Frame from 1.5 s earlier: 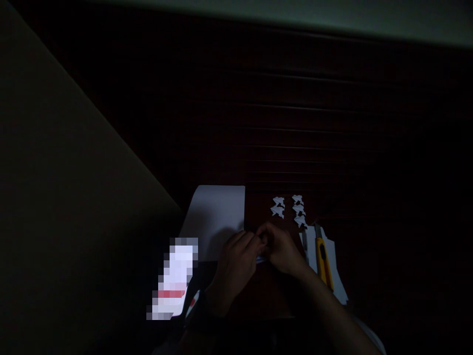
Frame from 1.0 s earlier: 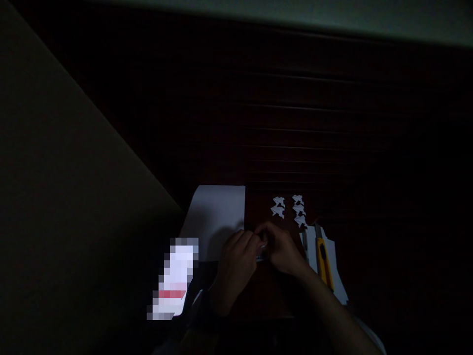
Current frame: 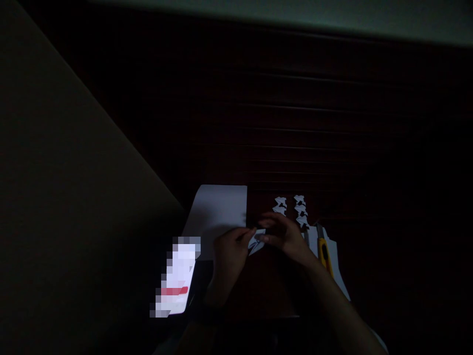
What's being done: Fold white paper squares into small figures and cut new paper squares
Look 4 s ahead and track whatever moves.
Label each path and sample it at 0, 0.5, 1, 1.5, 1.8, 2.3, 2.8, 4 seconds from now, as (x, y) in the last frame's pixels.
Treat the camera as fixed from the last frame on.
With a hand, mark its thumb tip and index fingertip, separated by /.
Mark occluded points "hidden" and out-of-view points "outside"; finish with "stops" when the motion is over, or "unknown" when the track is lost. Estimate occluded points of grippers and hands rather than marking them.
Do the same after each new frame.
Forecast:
small folded white paper: (256, 242) (262, 235) (257, 231) (257, 236) (262, 237) (265, 245) (265, 243) (267, 237)
left hand: (253, 231)/(255, 233) (259, 229)/(259, 234) (250, 227)/(251, 225) (248, 231)/(249, 225) (256, 232)/(256, 227) (260, 237)/(260, 230) (261, 233)/(260, 229) (259, 234)/(260, 235)
right hand: (263, 240)/(264, 217) (265, 234)/(266, 217) (259, 252)/(255, 234) (261, 248)/(254, 236) (260, 250)/(256, 241) (262, 258)/(256, 252) (262, 256)/(262, 252) (262, 237)/(259, 229)

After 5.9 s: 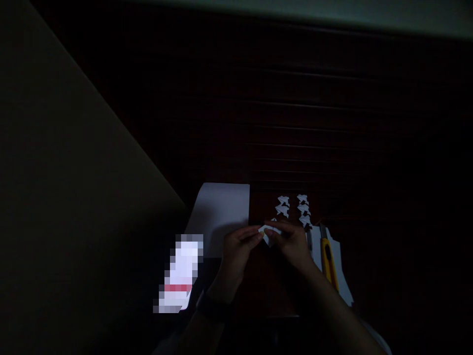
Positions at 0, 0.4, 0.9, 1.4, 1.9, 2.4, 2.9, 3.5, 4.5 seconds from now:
small folded white paper: (269, 233) (269, 233) (269, 234) (269, 238) (273, 243) (274, 246) (274, 252) (272, 248) (271, 249)
left hand: (263, 234)/(262, 227) (264, 236)/(262, 229) (260, 230)/(264, 234) (262, 234)/(263, 244) (265, 241)/(263, 254) (264, 243)/(268, 254) (268, 245)/(267, 258) (264, 242)/(263, 253) (267, 245)/(264, 256)
right hand: (268, 230)/(265, 223) (269, 230)/(265, 223) (268, 232)/(264, 225) (266, 236)/(264, 217) (264, 256)/(260, 223) (265, 256)/(258, 230) (267, 262)/(259, 232) (273, 255)/(263, 229) (268, 257)/(264, 232)

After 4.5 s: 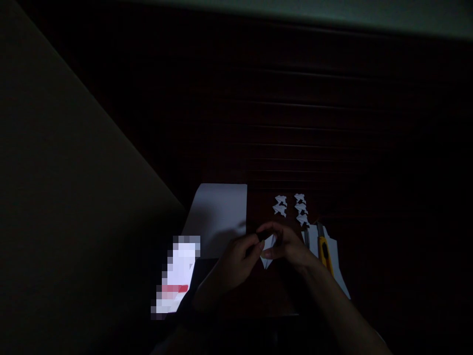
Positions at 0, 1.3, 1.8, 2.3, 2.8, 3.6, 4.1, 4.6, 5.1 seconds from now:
small folded white paper: (268, 248) (265, 242) (260, 238) (255, 232) (252, 231) (256, 236) (259, 233) (254, 240) (256, 240)
left hand: (263, 244)/(261, 256) (259, 234)/(257, 247) (256, 231)/(252, 245) (252, 225)/(250, 241) (252, 225)/(253, 234) (257, 227)/(256, 233) (254, 226)/(256, 225) (257, 232)/(255, 227) (260, 234)/(260, 227)
right hand: (265, 257)/(260, 232) (263, 242)/(264, 226) (264, 231)/(267, 219) (264, 232)/(262, 229) (262, 251)/(260, 225) (264, 240)/(260, 233) (270, 234)/(265, 230) (262, 241)/(260, 238) (264, 233)/(265, 233)

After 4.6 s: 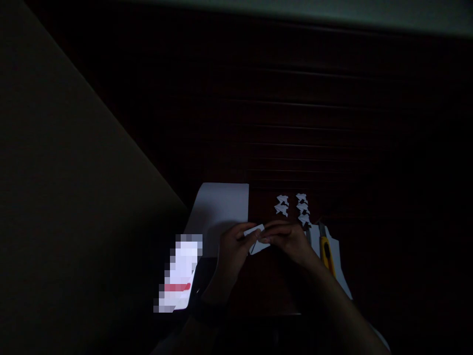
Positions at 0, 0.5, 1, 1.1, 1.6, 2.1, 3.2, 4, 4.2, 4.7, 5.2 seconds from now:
small folded white paper: (256, 239) (259, 240) (258, 238) (257, 236) (257, 237) (262, 238) (260, 242) (264, 244) (265, 246) (265, 249) (264, 260)
left hand: (259, 231)/(258, 226) (263, 233)/(262, 226) (260, 232)/(259, 224) (258, 230)/(257, 224) (260, 231)/(259, 224) (264, 234)/(263, 226) (268, 241)/(265, 230) (270, 242)/(265, 231) (271, 242)/(265, 232) (265, 241)/(268, 240) (261, 242)/(261, 252)
right hand: (265, 240)/(263, 237) (266, 232)/(268, 232) (265, 232)/(264, 233) (265, 230)/(264, 232) (266, 229)/(266, 230) (267, 225)/(270, 226) (266, 231)/(269, 229) (265, 238)/(268, 228) (266, 239)/(270, 229) (265, 240)/(274, 232) (261, 257)/(265, 241)

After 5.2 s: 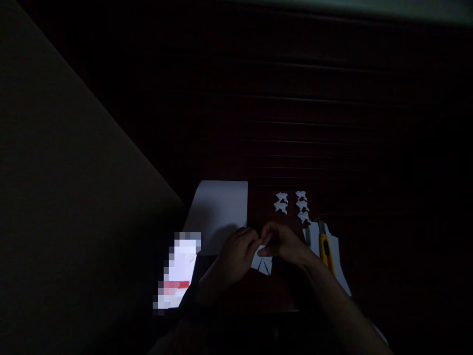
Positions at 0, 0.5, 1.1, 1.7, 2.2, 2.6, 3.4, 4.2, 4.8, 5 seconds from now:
small folded white paper: (262, 258) (264, 259) (259, 247) (262, 243) (261, 246) (262, 253) (258, 226) (261, 227) (267, 235) (266, 238)
left hand: (260, 240)/(260, 250) (260, 239)/(259, 250) (254, 234)/(256, 241) (257, 234)/(259, 240) (257, 234)/(258, 242) (258, 238)/(258, 246) (250, 222)/(252, 224) (251, 222)/(254, 225) (260, 229)/(261, 239) (261, 231)/(262, 239)
right hand: (260, 255)/(263, 239) (265, 249)/(266, 238) (262, 250)/(259, 233) (262, 238)/(260, 240) (260, 240)/(263, 245) (261, 245)/(265, 251) (257, 246)/(254, 228) (264, 241)/(259, 227) (264, 247)/(258, 241) (263, 250)/(259, 243)

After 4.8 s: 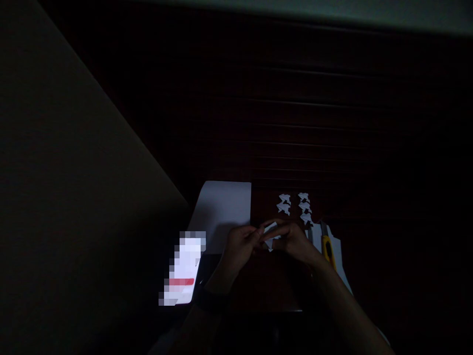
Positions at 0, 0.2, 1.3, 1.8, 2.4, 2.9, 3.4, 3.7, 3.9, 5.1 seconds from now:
right hand: (268, 246)/(262, 240) (267, 249)/(263, 242) (266, 248)/(265, 244) (264, 244)/(267, 244) (268, 243)/(265, 237) (266, 244)/(265, 239) (266, 238)/(266, 237) (267, 234)/(267, 232) (267, 235)/(266, 233) (265, 242)/(266, 221)

